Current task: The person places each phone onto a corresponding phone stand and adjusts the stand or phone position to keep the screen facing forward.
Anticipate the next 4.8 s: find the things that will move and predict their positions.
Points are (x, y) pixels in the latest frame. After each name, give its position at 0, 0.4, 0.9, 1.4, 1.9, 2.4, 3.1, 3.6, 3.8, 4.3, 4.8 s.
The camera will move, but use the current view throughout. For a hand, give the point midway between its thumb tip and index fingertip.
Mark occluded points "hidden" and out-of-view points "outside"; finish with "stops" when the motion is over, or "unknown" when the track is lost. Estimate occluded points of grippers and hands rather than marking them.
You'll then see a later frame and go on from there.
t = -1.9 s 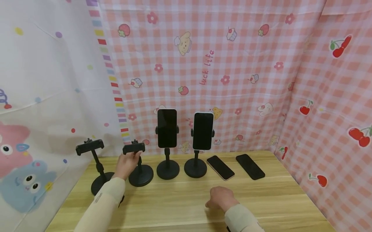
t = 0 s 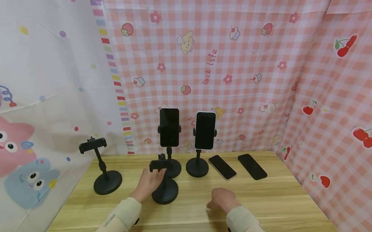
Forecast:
right hand: (210, 200) (210, 200) (211, 199) (213, 198) (214, 195) (217, 190) (221, 179) (228, 175) (228, 174) (226, 173) (224, 173)

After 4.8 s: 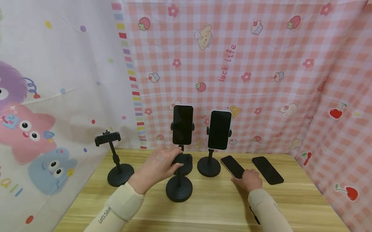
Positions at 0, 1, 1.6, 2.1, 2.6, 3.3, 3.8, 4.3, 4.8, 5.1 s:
pink-edged smartphone: (234, 168) (234, 168) (234, 170) (235, 170) (236, 172) (237, 175) (238, 177) (238, 177) (238, 180) (236, 181)
right hand: (236, 175) (236, 177) (237, 177) (236, 177) (237, 180) (237, 183) (238, 187) (237, 187) (236, 192) (234, 194)

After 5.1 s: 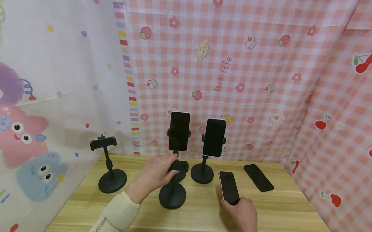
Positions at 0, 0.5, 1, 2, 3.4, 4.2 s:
pink-edged smartphone: (229, 188) (227, 190) (222, 190) (217, 186) (212, 181) (208, 178)
left hand: (178, 164) (178, 164) (179, 163) (178, 162) (172, 165) (171, 166)
right hand: (226, 201) (225, 203) (221, 201) (216, 196) (212, 189) (207, 186)

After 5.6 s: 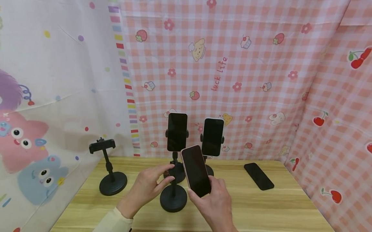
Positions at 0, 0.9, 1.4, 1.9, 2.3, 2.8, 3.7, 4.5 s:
pink-edged smartphone: (196, 171) (183, 170) (180, 169) (179, 169) (180, 168) stops
right hand: (196, 181) (184, 179) (181, 178) (179, 178) (180, 176) stops

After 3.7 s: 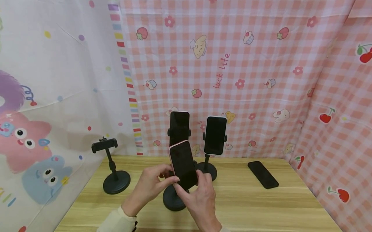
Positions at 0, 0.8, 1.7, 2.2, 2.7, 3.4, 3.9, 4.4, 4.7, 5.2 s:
pink-edged smartphone: (184, 166) (184, 165) (184, 165) (183, 164) (181, 165) (177, 163) (174, 163) stops
left hand: (177, 175) (176, 171) (179, 169) (178, 169) (175, 167) (171, 164) (169, 162) stops
right hand: (184, 175) (183, 173) (182, 174) (184, 172) (187, 160) (183, 161) (180, 161) stops

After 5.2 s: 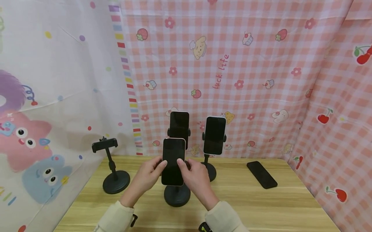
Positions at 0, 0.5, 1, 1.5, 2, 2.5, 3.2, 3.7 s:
left hand: (168, 161) (169, 161) (169, 163) (168, 163) (168, 163) (167, 162) (164, 169) (162, 174)
right hand: (181, 164) (181, 164) (181, 164) (180, 164) (181, 165) (180, 165) (185, 170) (194, 178)

